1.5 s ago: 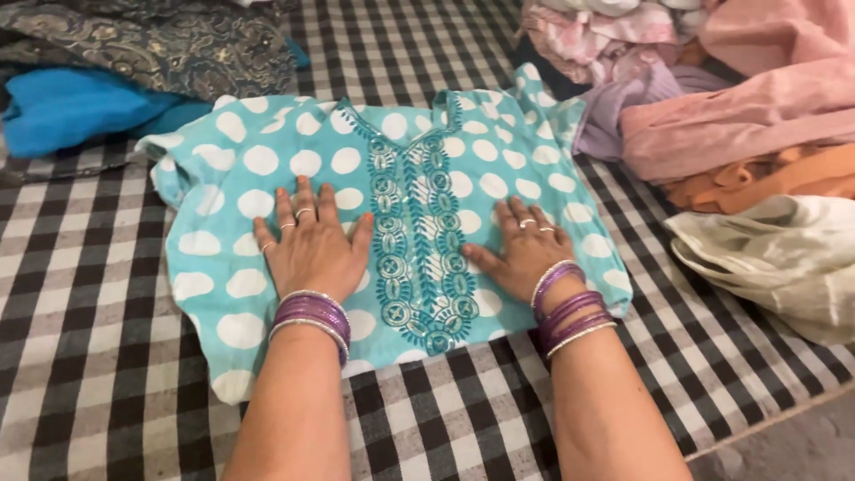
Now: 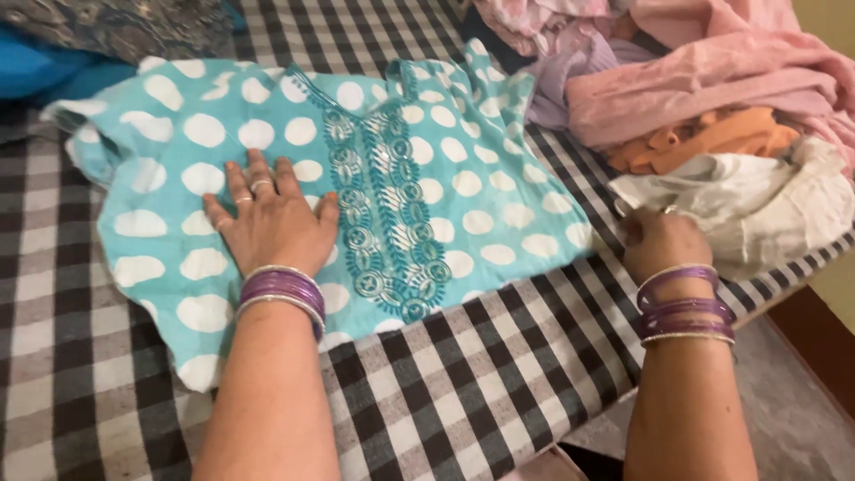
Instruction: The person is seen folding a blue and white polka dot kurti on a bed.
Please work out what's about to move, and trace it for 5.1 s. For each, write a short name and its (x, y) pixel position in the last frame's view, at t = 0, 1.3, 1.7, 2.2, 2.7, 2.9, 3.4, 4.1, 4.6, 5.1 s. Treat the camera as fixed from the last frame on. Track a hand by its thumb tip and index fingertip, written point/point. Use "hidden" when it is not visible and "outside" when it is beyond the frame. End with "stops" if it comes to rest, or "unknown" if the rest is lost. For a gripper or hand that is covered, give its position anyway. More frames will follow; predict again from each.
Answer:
blue and white polka dot kurti: (341, 207) (341, 207) (349, 204) (352, 204) (346, 206) (344, 206) (351, 206) (357, 200) (353, 210) (367, 199)
left hand: (329, 196)/(274, 155) (339, 213)/(301, 169) (222, 179)/(126, 156) (206, 176)/(94, 127) (145, 147)/(114, 132) (205, 148)/(85, 132) (196, 129)/(147, 124) (218, 143)/(94, 129) (242, 158)/(220, 154) (245, 133)/(247, 125)
right hand: (624, 244)/(616, 233) (478, 181)/(524, 162) (472, 161)/(518, 131) (458, 161)/(498, 125) (496, 122)/(503, 121) (446, 140)/(501, 129) (457, 144)/(483, 128) (463, 140)/(505, 116) (446, 149)/(448, 150) (470, 128)/(471, 126)

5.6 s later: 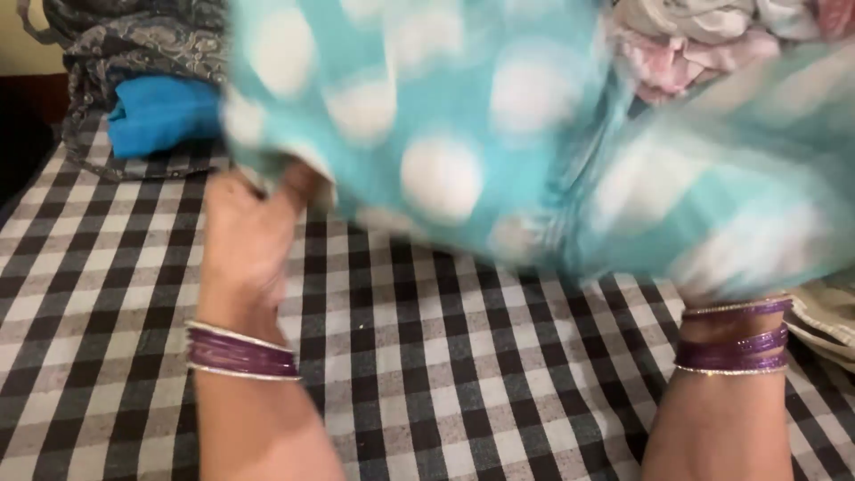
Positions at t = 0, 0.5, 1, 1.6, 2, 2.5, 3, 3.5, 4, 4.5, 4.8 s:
blue and white polka dot kurti: (508, 154) (469, 267) (466, 239) (479, 235) (473, 237) (464, 242) (454, 275) (429, 278) (440, 271) (438, 277) (433, 277)
left hand: (317, 163)/(318, 142) (409, 254)/(367, 205) (335, 183)/(288, 168) (410, 243)/(363, 193) (446, 203)/(407, 169) (343, 199)/(303, 189) (311, 255)/(258, 221) (538, 238)/(513, 232) (554, 274)/(522, 224) (548, 274)/(521, 230) (547, 273)/(521, 231)
right hand: (667, 200)/(667, 176) (561, 324)/(559, 280) (630, 237)/(648, 226) (661, 210)/(681, 180) (533, 220)/(546, 185) (628, 193)/(640, 205) (610, 230)/(626, 237) (573, 232)/(578, 249) (666, 195)/(658, 189) (727, 189)/(717, 194) (654, 198)/(664, 208)

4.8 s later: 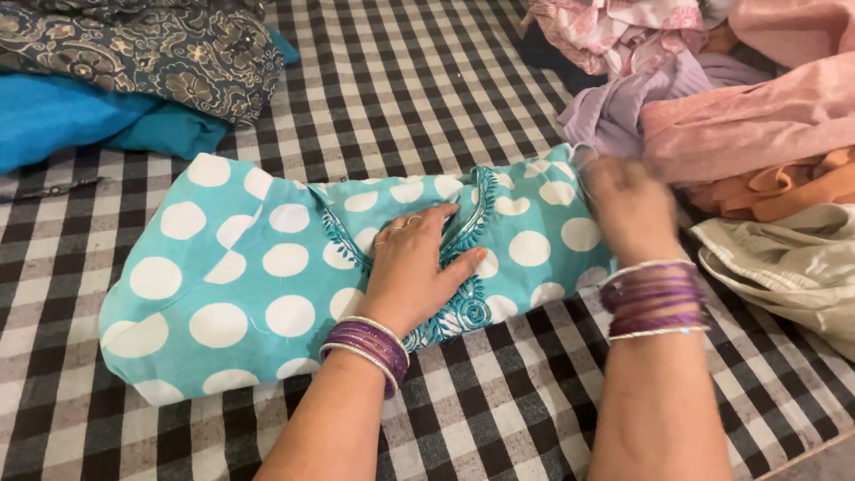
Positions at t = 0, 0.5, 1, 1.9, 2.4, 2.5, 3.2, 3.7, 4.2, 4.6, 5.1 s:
blue and white polka dot kurti: (361, 267) (358, 268) (357, 272) (361, 273) (376, 258) (378, 260) (377, 266) (367, 263) (380, 266) stops
left hand: (481, 253)/(452, 207) (482, 251)/(447, 207) (484, 214)/(438, 158) (124, 252)/(126, 258) (176, 166)/(198, 173) (186, 185)/(196, 193) (185, 217)/(200, 206) (312, 216)/(259, 183) (319, 217)/(295, 211) (323, 222)/(289, 180) (411, 229)/(364, 183)
right hand: (589, 160)/(600, 169) (574, 159)/(563, 161) (559, 194)/(582, 209) (477, 220)/(499, 182) (481, 219)/(503, 187) (480, 218)/(504, 186) (485, 221)/(507, 187) (488, 212)/(511, 182) (504, 193)/(504, 175) (484, 218)/(477, 180) (429, 234)/(433, 189)

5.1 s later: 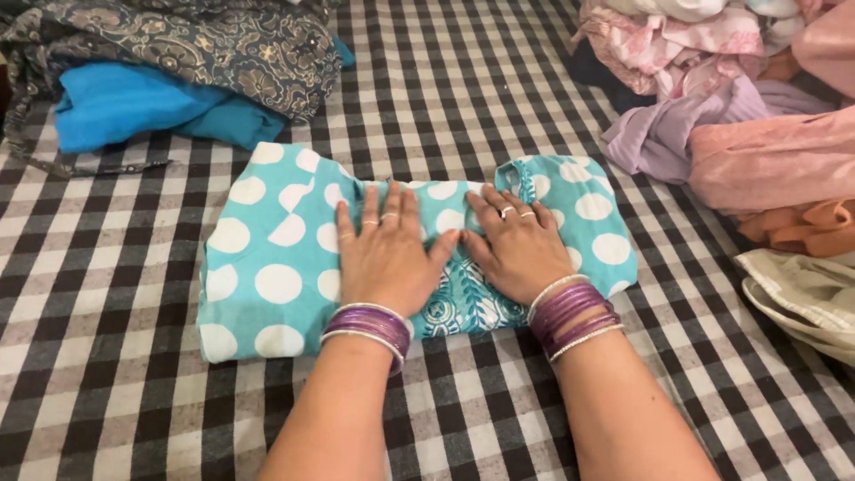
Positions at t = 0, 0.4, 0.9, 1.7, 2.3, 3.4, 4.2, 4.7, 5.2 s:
blue and white polka dot kurti: (421, 261) (421, 261) (421, 261) (417, 265) (426, 258) (438, 260) (426, 255) (361, 249) (346, 258)
left hand: (452, 233)/(409, 188) (404, 215)/(344, 163) (378, 212)/(319, 176) (277, 223)/(217, 214) (270, 204)/(255, 206) (296, 228)/(300, 218) (293, 220)/(297, 218) (220, 183)/(279, 189) (365, 143)/(326, 119)
right hand: (466, 240)/(473, 198) (503, 218)/(518, 179) (504, 226)/(523, 190) (578, 208)/(617, 224) (605, 206)/(633, 178) (601, 216)/(612, 207) (590, 190)/(649, 139) (323, 351)/(291, 297) (371, 299)/(383, 242)

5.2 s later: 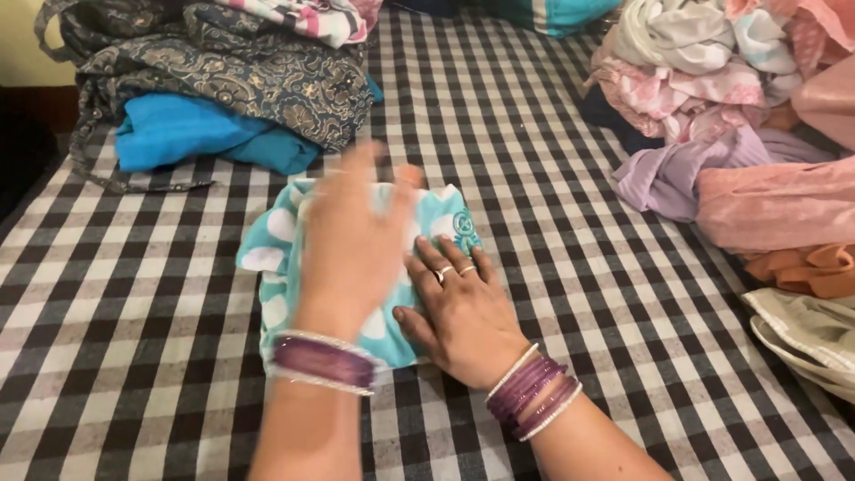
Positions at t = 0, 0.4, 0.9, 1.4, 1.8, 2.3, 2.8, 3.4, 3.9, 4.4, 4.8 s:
blue and white polka dot kurti: (381, 274) (372, 276) (374, 267) (456, 272) (464, 272) (463, 274) (463, 276) (469, 287) (462, 287) (471, 274) (446, 286)
left hand: (410, 172)/(372, 147) (418, 230)/(385, 201) (205, 169)/(233, 163) (265, 199)/(269, 201) (451, 237)/(413, 199) (363, 224)/(305, 192) (354, 223)/(317, 198) (479, 283)/(493, 266) (419, 261)/(372, 197) (299, 181)/(284, 193) (442, 238)/(399, 168)
right hand: (401, 313)/(415, 261) (425, 285)/(434, 233) (372, 326)/(361, 269) (664, 234)/(670, 234) (532, 247)/(554, 223) (594, 222)/(594, 211) (569, 226)/(574, 212) (570, 215)/(573, 206) (542, 218)/(549, 208) (708, 234)/(676, 263) (474, 398)/(453, 306)

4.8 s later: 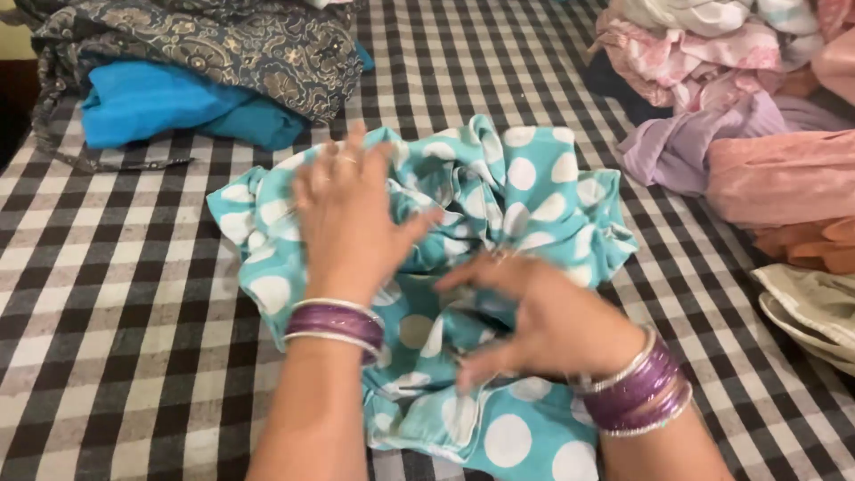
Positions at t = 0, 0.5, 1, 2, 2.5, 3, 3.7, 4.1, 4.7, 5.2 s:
blue and white polka dot kurti: (434, 267) (400, 207) (419, 203) (410, 195) (455, 262) (452, 259) (416, 241) (417, 242) (413, 242) (544, 314)
left hand: (430, 216)/(381, 140) (239, 154)/(247, 146) (368, 171)/(357, 196) (399, 238)/(410, 222) (581, 249)/(535, 261) (638, 425)/(584, 336) (563, 224)/(529, 195) (542, 202)/(511, 197) (496, 158)/(514, 215) (596, 216)/(668, 239)
right hand: (464, 386)/(440, 289) (604, 216)/(608, 188) (493, 263)/(490, 237) (624, 211)/(638, 189) (653, 190)/(650, 174) (671, 186)/(661, 170) (662, 180)/(680, 149) (544, 250)/(547, 240) (617, 205)/(659, 201) (531, 260)/(528, 241)

